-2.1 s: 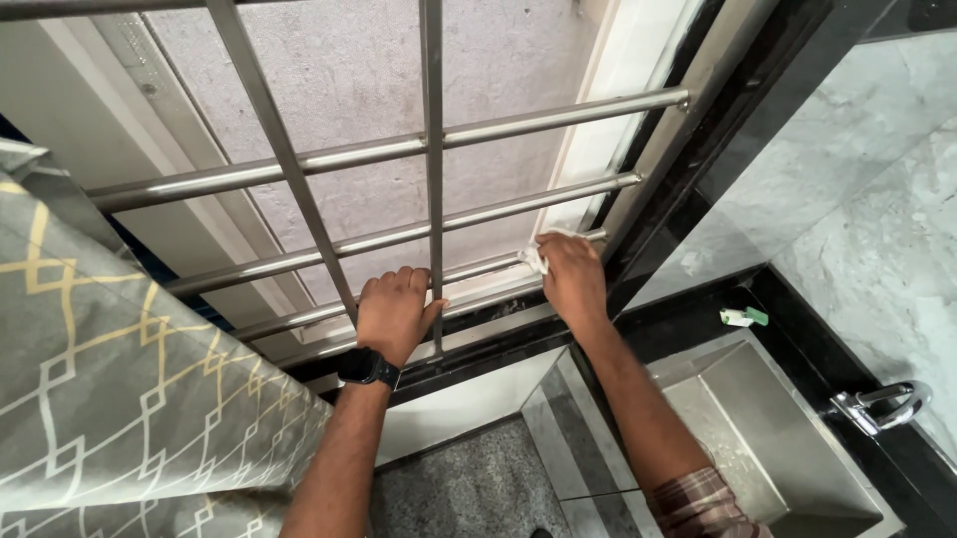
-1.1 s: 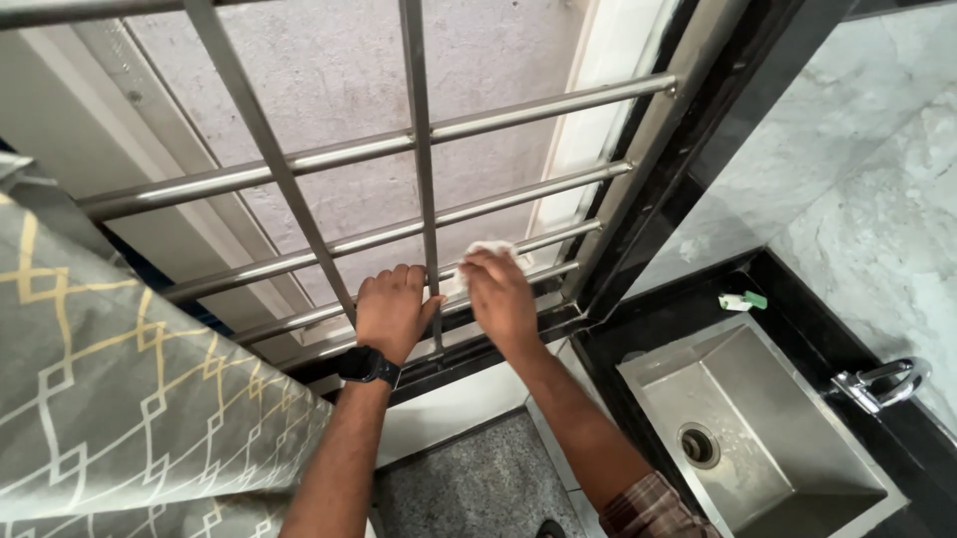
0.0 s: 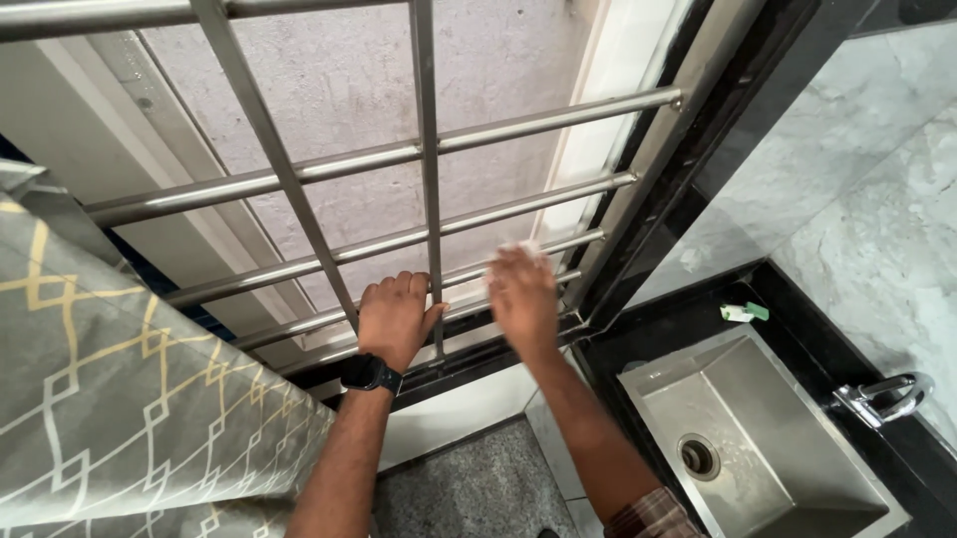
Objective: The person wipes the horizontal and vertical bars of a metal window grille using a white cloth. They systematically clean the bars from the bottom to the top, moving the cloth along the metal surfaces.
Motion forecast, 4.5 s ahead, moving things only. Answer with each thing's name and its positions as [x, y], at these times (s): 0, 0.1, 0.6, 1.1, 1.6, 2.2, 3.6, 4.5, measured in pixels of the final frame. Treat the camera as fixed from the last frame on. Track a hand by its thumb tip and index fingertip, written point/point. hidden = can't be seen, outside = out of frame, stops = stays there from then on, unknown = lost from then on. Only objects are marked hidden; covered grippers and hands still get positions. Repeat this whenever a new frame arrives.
white cloth: [517, 251] [554, 246] [555, 246] [516, 258] [509, 259] [510, 261] [528, 262] [501, 269]
right hand: [491, 277]/[493, 265] [527, 261]/[534, 254] [555, 265]/[548, 234] [526, 271]/[526, 255] [516, 261]/[518, 249] [525, 271]/[522, 252] [531, 255]/[530, 245] [498, 276]/[491, 261]

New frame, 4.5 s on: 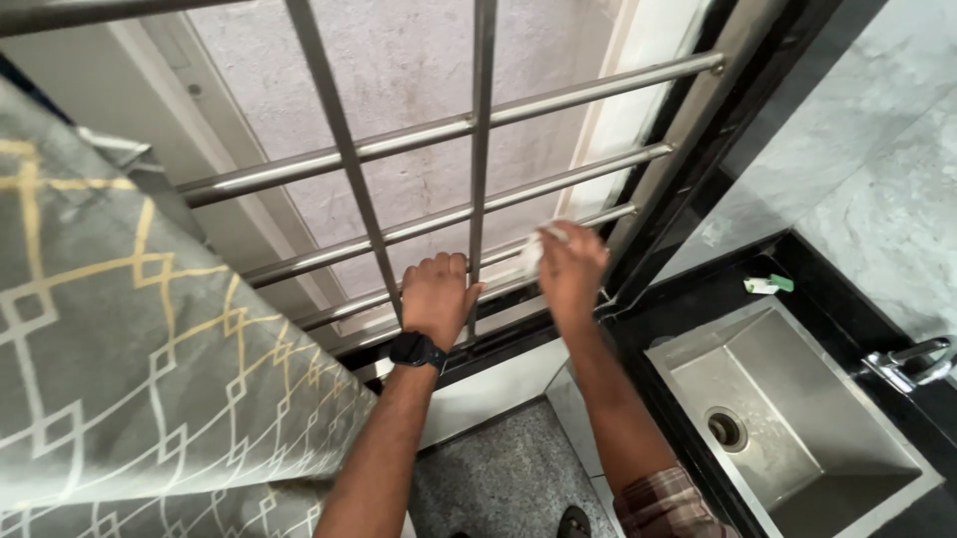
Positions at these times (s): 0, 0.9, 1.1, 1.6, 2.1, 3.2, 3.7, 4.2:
white cloth: [538, 247] [486, 264] [566, 234] [612, 213] [614, 214] [612, 210] [607, 212] [577, 220]
right hand: [536, 254]/[528, 239] [484, 267]/[487, 253] [569, 235]/[566, 220] [603, 232]/[604, 210] [611, 235]/[609, 214] [610, 224]/[608, 208] [604, 225]/[603, 212] [571, 235]/[566, 225]

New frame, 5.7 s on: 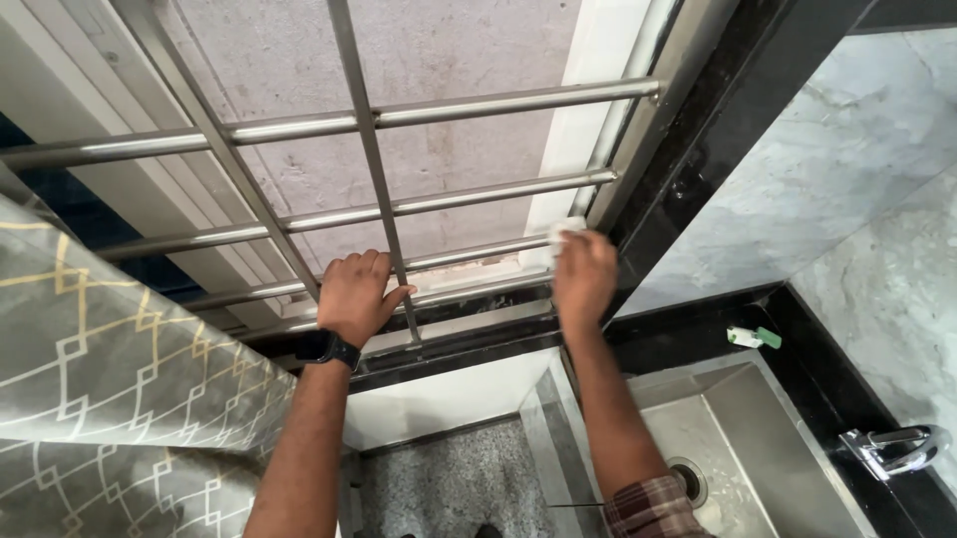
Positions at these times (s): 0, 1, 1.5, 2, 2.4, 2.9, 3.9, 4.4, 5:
white cloth: [564, 232] [483, 256] [437, 203] [497, 196] [459, 208] [455, 210] [540, 184] [479, 212] [467, 195]
left hand: [412, 290]/[386, 271] [416, 293]/[397, 264] [387, 271]/[378, 236] [411, 226]/[377, 211] [410, 246]/[389, 210] stops
right hand: [561, 249]/[559, 236] [490, 260]/[492, 243] [440, 221]/[430, 200] [490, 216]/[487, 197] [449, 226]/[459, 209] [479, 210]/[467, 190] [515, 207]/[512, 189] [486, 204]/[483, 186] [476, 215]/[476, 204]

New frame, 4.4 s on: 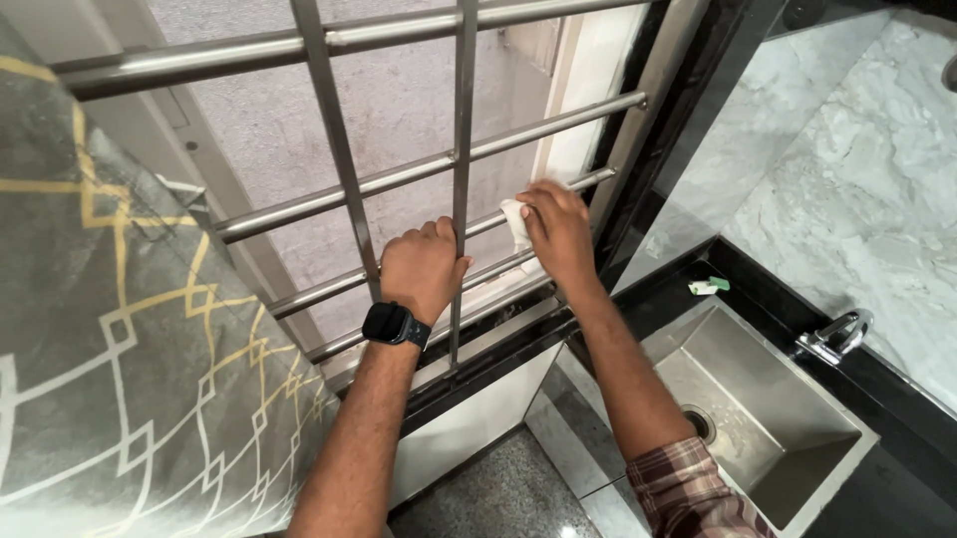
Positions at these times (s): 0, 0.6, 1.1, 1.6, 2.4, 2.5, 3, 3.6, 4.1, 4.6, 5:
white cloth: [517, 220] [497, 209] [536, 195] [533, 192] [564, 180] [577, 178] [560, 184] [551, 182] [536, 184] [504, 191] [464, 214]
left hand: [470, 261]/[443, 240] [470, 261]/[439, 240] [469, 262]/[439, 241] [467, 263]/[436, 241] [458, 262]/[428, 237] [458, 263]/[426, 246] [455, 260]/[424, 246] [455, 255]/[420, 249] [456, 254]/[422, 248] [451, 253]/[424, 249] [448, 258]/[426, 230]
right hand: [520, 212]/[517, 197] [508, 224]/[507, 215] [545, 207]/[538, 196] [540, 212]/[534, 195] [570, 197]/[561, 182] [579, 192]/[572, 175] [564, 197]/[558, 179] [542, 203]/[539, 185] [530, 203]/[527, 193] [510, 213]/[508, 199] [472, 228]/[470, 211]

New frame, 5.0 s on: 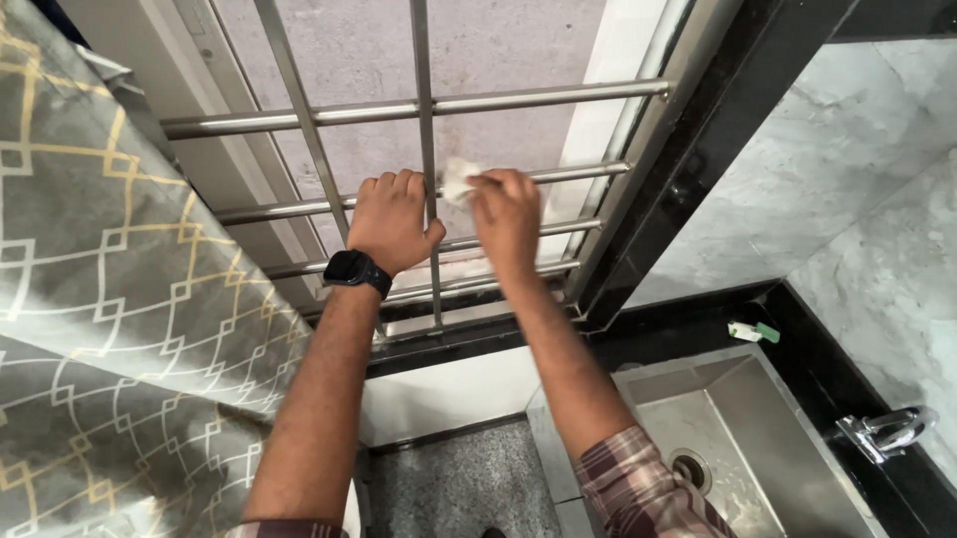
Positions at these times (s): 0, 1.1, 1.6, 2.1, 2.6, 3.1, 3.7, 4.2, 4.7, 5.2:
white cloth: [461, 182] [395, 259] [393, 250] [367, 258] [356, 255] [360, 258] [351, 254] stops
left hand: [435, 221]/[420, 189] [354, 279]/[348, 256] [352, 282]/[347, 262] [353, 285]/[345, 265] stops
right hand: [466, 198]/[467, 181] [386, 278]/[381, 269] [388, 260]/[389, 244] [364, 273]/[367, 259] [360, 270]/[348, 256] [365, 283]/[350, 268] [359, 273]/[345, 263] stops

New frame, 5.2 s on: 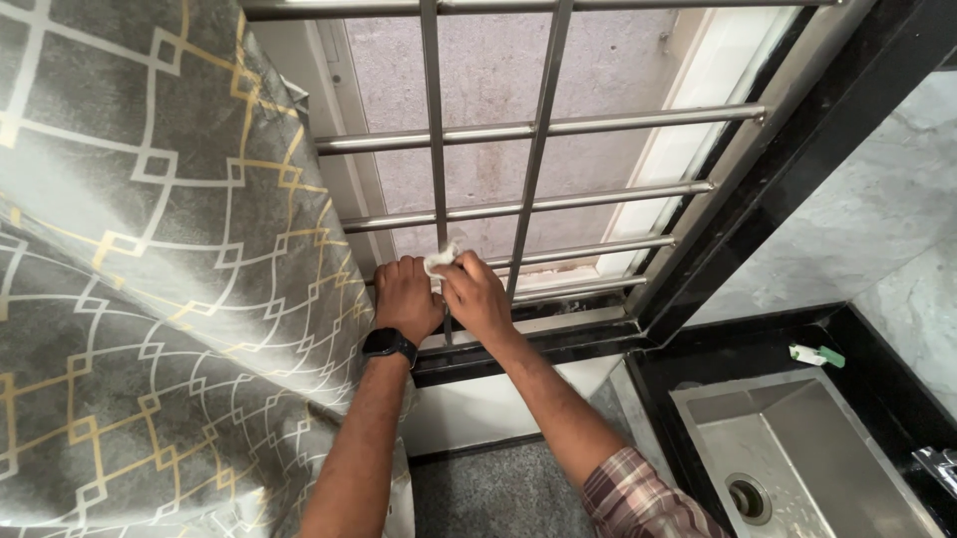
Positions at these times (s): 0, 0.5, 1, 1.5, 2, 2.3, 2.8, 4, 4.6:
white cloth: [440, 262] [438, 249] [441, 242] [439, 238] [440, 235] [438, 192] stops
left hand: [432, 296]/[426, 270] [419, 279]/[418, 248] [421, 252]/[420, 201] [416, 250]/[418, 203] [415, 248]/[417, 201] [413, 250]/[415, 205] stops
right hand: [446, 281]/[435, 269] [442, 269]/[432, 258] [446, 264]/[437, 249] [443, 257]/[435, 245] [444, 252]/[437, 241] [443, 219]/[434, 203] stops

